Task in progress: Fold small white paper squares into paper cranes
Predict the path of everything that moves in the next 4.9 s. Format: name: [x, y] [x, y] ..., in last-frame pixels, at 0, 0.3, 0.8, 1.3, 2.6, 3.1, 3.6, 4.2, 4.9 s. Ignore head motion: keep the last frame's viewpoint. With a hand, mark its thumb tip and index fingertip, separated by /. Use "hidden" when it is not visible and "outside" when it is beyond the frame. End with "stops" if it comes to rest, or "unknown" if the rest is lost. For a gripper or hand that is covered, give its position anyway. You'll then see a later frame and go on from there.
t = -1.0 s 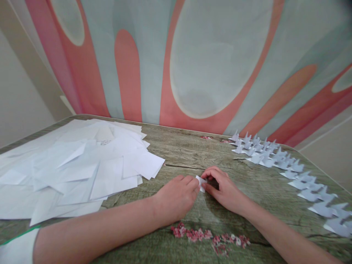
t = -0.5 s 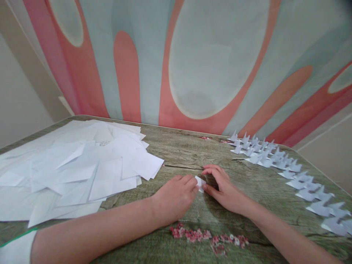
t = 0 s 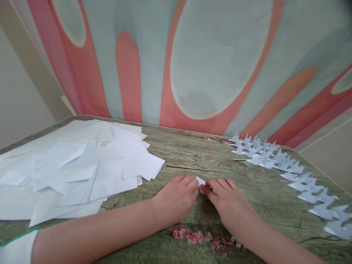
left hand: [195, 198]/[199, 192] [194, 198]/[198, 190] [192, 193]/[191, 192] [189, 192]/[194, 188] [189, 193]/[198, 191] [188, 187]/[199, 184] [193, 189]/[196, 190] [194, 193]/[198, 190] [195, 195]/[198, 190]
right hand: [212, 196]/[204, 191] [210, 195]/[204, 191] [210, 195]/[205, 191] [210, 195]/[204, 190] [212, 197]/[203, 191] [210, 195]/[202, 189] [208, 191]/[199, 186] [202, 188]/[192, 182] [205, 182]/[193, 178]

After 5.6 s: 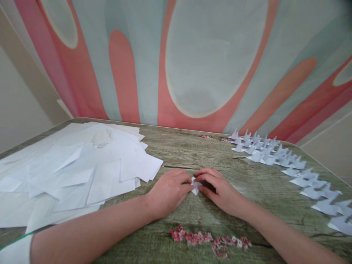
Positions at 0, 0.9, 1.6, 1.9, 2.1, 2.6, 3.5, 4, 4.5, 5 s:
left hand: [190, 191]/[195, 191] [181, 204]/[196, 195] [181, 204]/[192, 199] [180, 205]/[190, 200] [179, 205]/[190, 201] [184, 207]/[196, 198] stops
right hand: [201, 187]/[195, 184] [201, 189]/[199, 190] stops

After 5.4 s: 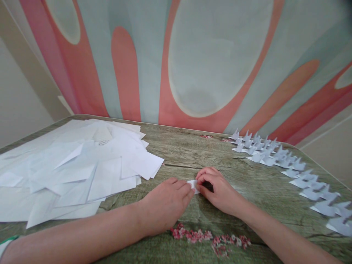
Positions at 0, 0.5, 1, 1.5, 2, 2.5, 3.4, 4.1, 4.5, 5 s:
left hand: [185, 206]/[195, 194] [185, 207]/[195, 194] [186, 207]/[193, 198] [186, 209]/[194, 197] [185, 210]/[188, 204] [184, 206]/[194, 196] [185, 197]/[195, 191] [187, 189]/[192, 185] [187, 189]/[192, 185] [189, 187]/[192, 187]
right hand: [199, 187]/[198, 188] [199, 186]/[198, 188] [199, 186]/[198, 183] [198, 185]/[199, 173] [200, 183]/[199, 172] [201, 181]/[199, 173] [205, 195]/[196, 191] [201, 192]/[191, 189] [202, 192]/[190, 188] [201, 194]/[188, 188]

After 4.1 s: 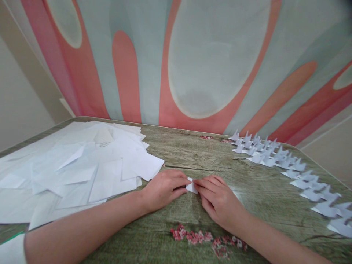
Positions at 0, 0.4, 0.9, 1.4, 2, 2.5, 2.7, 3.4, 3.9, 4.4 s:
right hand: [202, 193]/[191, 190] [202, 193]/[190, 189] [202, 195]/[188, 189] [203, 193]/[189, 188] [203, 194]/[189, 188] [201, 193]/[190, 189] [200, 191]/[190, 189] [197, 190]/[190, 188] [199, 190]/[190, 188] [220, 200]/[193, 190]

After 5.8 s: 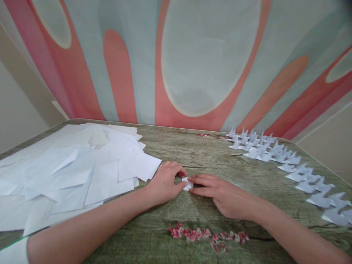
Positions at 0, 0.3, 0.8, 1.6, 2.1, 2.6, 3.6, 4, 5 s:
left hand: [186, 182]/[186, 179] [186, 183]/[185, 178] [186, 181]/[187, 177] [183, 180]/[185, 179] [182, 191]/[190, 184] [178, 189]/[187, 183] [185, 187]/[184, 180] [192, 192]/[190, 183] [187, 192]/[187, 193]
right hand: [212, 197]/[189, 193] [208, 196]/[187, 190] [207, 197]/[186, 191] [209, 198]/[187, 194] [209, 197]/[187, 194] [205, 203]/[188, 193] [197, 190]/[195, 184] [200, 187]/[198, 190] [196, 193]/[195, 196]

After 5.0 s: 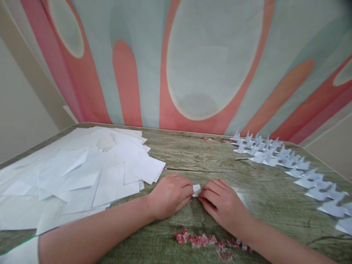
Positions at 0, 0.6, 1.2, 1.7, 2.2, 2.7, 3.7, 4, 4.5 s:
left hand: [193, 196]/[192, 197] [194, 192]/[195, 195] [194, 191]/[195, 191] [194, 192]/[196, 193] [194, 191]/[196, 193] [194, 191]/[194, 192] [190, 205]/[196, 197] [189, 206]/[195, 197] [191, 201]/[193, 198]
right hand: [201, 197]/[200, 200] [202, 195]/[201, 199] [204, 194]/[203, 197] [217, 197]/[203, 198] [217, 209]/[200, 199] [215, 208]/[201, 200] [211, 209]/[202, 203] [216, 210]/[202, 203] [203, 190]/[204, 192]

